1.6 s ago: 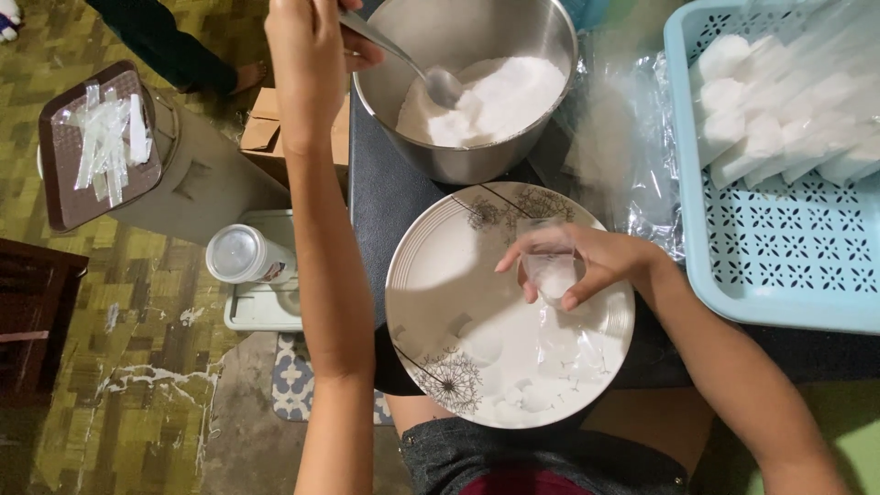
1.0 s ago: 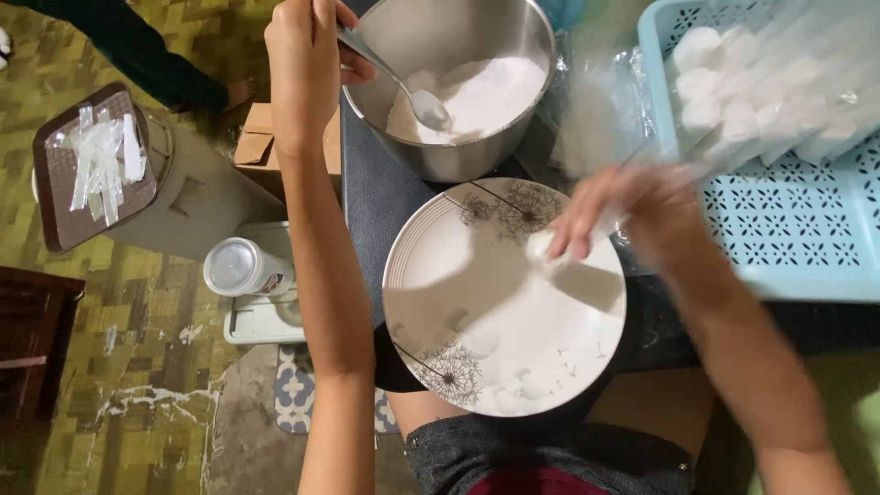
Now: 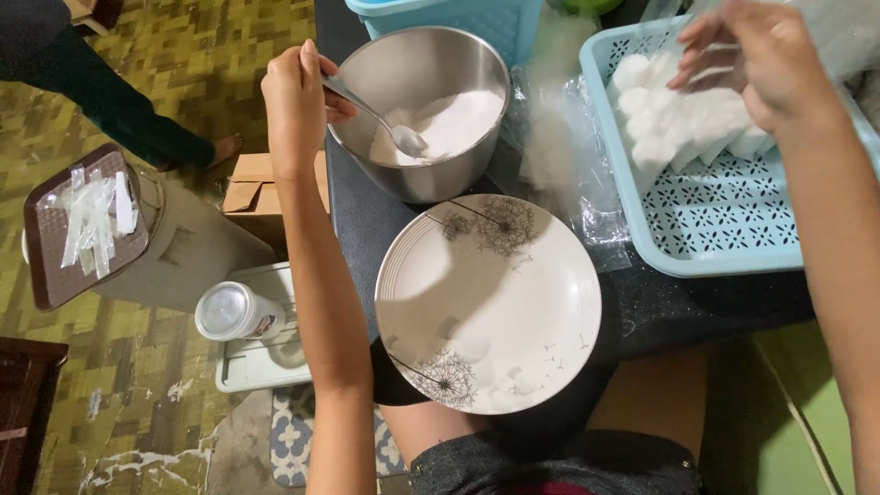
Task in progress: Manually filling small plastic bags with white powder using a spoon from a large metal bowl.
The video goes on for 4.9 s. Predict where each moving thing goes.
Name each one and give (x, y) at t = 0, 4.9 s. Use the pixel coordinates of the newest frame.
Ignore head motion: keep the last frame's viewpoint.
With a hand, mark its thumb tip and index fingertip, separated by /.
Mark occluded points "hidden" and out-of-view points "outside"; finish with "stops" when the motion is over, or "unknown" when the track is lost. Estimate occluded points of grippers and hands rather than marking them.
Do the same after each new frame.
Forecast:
small plastic bag filled with white powder: (652, 154) (686, 148)
left hand: (304, 46)/(335, 76) outside
right hand: outside/(691, 41) (773, 22)/outside

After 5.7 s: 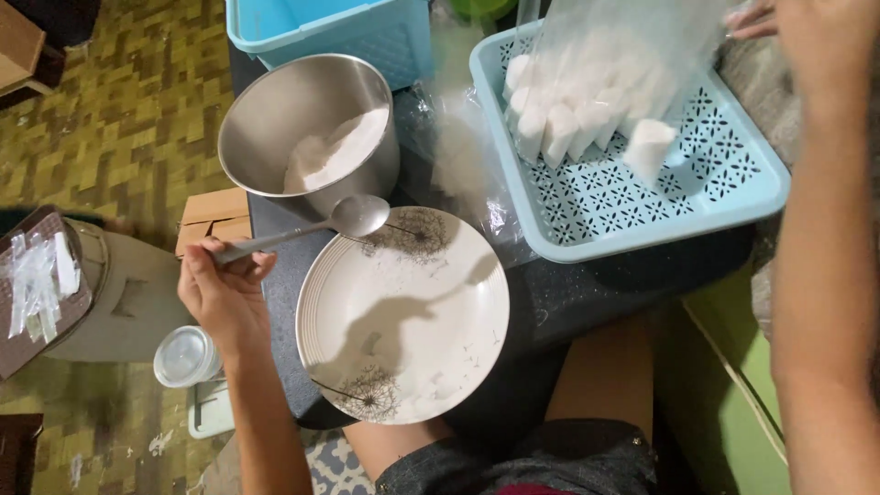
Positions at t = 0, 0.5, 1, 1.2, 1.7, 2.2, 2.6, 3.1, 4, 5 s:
metal spoon: (303, 231) (325, 248) (334, 258) (317, 290) (326, 290) (330, 287) (322, 290) (318, 233) (323, 256) (292, 237)
small plastic bag filled with white powder: (650, 143) (639, 141) (627, 139) stops
long narrow clear plastic bag: hidden hidden hidden hidden hidden hidden (473, 200) (360, 186) (366, 239) (423, 269)
left hand: (191, 249)/(222, 252) (219, 259)/(248, 262) (237, 256)/(262, 264) (239, 254)/(258, 269) (248, 252)/(263, 269) (251, 252)/(268, 264) (253, 252)/(266, 265) (195, 194)/(228, 208) (229, 195)/(259, 216) (177, 228)/(209, 234)

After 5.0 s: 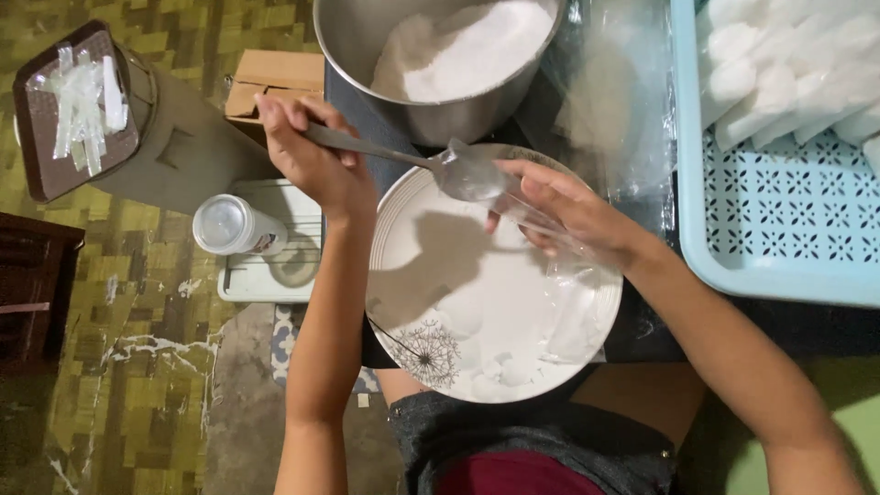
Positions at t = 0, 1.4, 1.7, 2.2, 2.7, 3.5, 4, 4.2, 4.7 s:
metal spoon: (406, 158) (470, 182) (471, 183) (483, 180) (443, 166) (445, 177) (378, 10) outside (385, 9)
long narrow clear plastic bag: (561, 247) (563, 272) (567, 274) (585, 264) (582, 261) (603, 284) (613, 273) (616, 264) (603, 260)
left hand: (267, 108)/(304, 126) (378, 92)/(412, 119) (381, 91)/(412, 120) (385, 104)/(433, 117) (328, 90)/(376, 103) (317, 97)/(364, 102) outside outside outside
right hand: (522, 184)/(482, 175) (521, 186)/(476, 219) (527, 180)/(479, 208) (539, 170)/(476, 199) (531, 209)/(489, 218) (514, 238)/(487, 219) (529, 198)/(491, 177) (531, 191)/(497, 163) (528, 188)/(495, 160)

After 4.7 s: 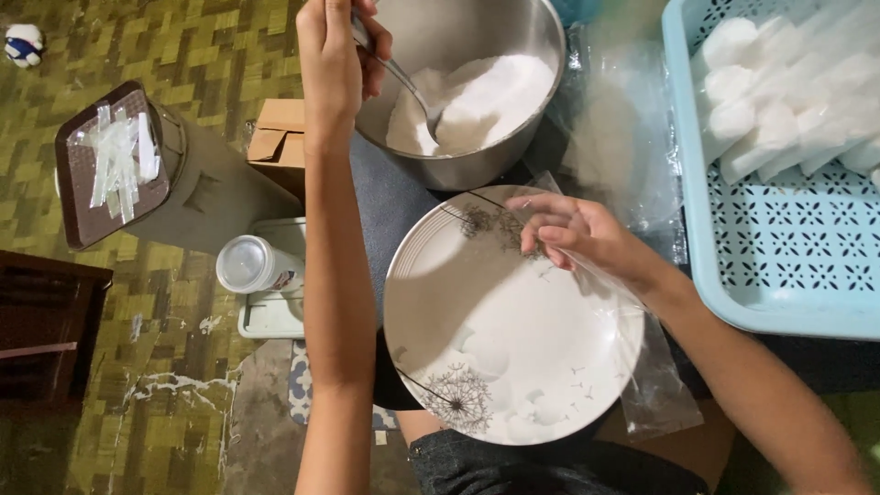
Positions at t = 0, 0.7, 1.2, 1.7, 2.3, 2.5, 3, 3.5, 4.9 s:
metal spoon: (404, 80) (403, 72) (425, 85) (468, 112) (481, 124) (483, 127) (485, 127) (492, 135) (450, 106)
left hand: outside/(372, 17) outside/(326, 23) outside/(350, 13) outside/(413, 50) outside/(452, 25) outside/(457, 27) outside/(466, 29) (451, 14)/(464, 88) outside/(386, 43)
right hand: (542, 234)/(509, 205) (550, 237)/(505, 207) (557, 239)/(507, 208) (561, 244)/(508, 205) (559, 246)/(521, 230) (556, 246)/(522, 234) (553, 244)/(519, 231) (550, 252)/(522, 217) (559, 238)/(519, 209)

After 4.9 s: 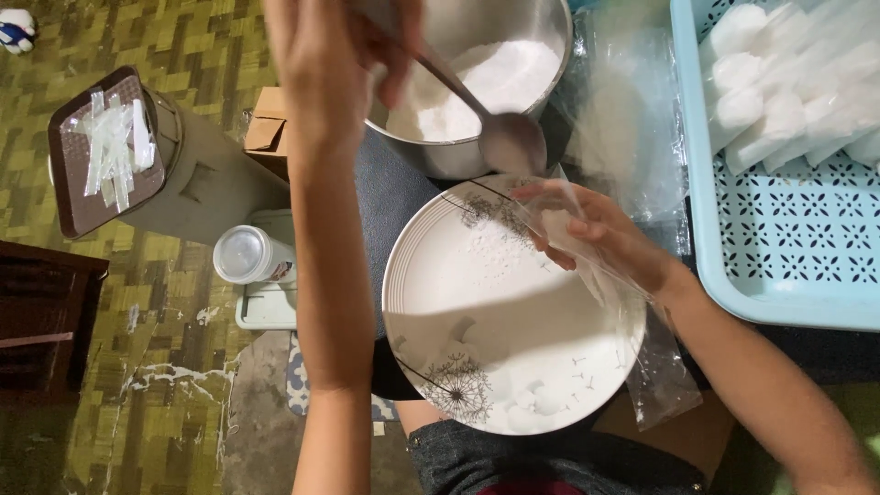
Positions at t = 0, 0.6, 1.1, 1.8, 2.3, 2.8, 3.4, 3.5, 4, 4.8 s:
metal spoon: (457, 87) (409, 67) (417, 73) (415, 66) (410, 56) (465, 87) (512, 108) (515, 109) (517, 118) (520, 117)
left hand: outside/(390, 19) outside/(388, 24) outside outside/(351, 6) outside outside/(406, 6) outside/(495, 13) outside/(500, 18) outside/(511, 25) outside/(511, 23)
right hand: (565, 227)/(523, 198) (573, 218)/(522, 196) (558, 224)/(507, 207) (562, 222)/(517, 221) (566, 220)/(526, 232) (569, 221)/(526, 227) (566, 208)/(536, 231) (566, 207)/(546, 235) (554, 207)/(548, 240) (554, 207)/(549, 234)

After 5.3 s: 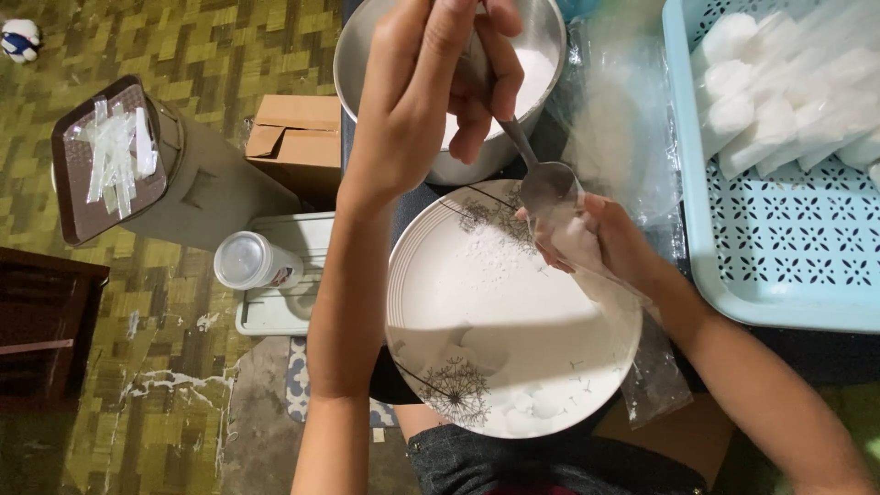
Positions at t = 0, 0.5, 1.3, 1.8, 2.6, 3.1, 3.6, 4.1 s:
metal spoon: (514, 133) (523, 144) (393, 27) (419, 55) (409, 66) (409, 59) (481, 90) (517, 114)
left hand: outside/(505, 35) (492, 0)/(525, 50) outside outside/(408, 20) outside/(354, 3) outside/(330, 2) outside/(431, 17) outside/(490, 19)
right hand: (578, 195)/(524, 222) (588, 191)/(519, 222) (590, 191)/(521, 219) (586, 192)/(519, 219) (600, 181)/(522, 218) stops

